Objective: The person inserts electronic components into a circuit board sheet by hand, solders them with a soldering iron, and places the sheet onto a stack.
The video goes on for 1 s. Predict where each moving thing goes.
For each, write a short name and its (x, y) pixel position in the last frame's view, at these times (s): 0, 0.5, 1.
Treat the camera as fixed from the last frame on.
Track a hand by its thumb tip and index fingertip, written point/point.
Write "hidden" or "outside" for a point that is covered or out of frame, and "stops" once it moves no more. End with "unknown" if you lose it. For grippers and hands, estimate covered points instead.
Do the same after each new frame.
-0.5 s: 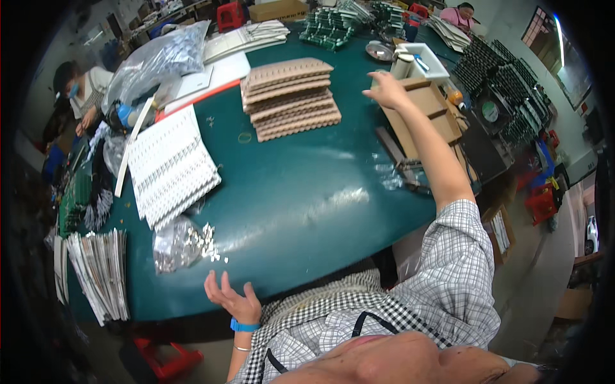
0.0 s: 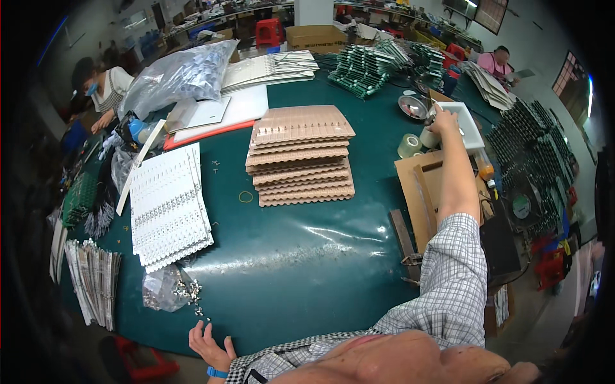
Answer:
cream-colored thermos bottle: (431, 133) (434, 134) (370, 254)
left hand: (228, 338)/(208, 325) (229, 333)/(212, 319) (349, 275)/(322, 217)
right hand: (432, 129)/(437, 107) (432, 130)/(441, 112) (372, 242)/(385, 183)

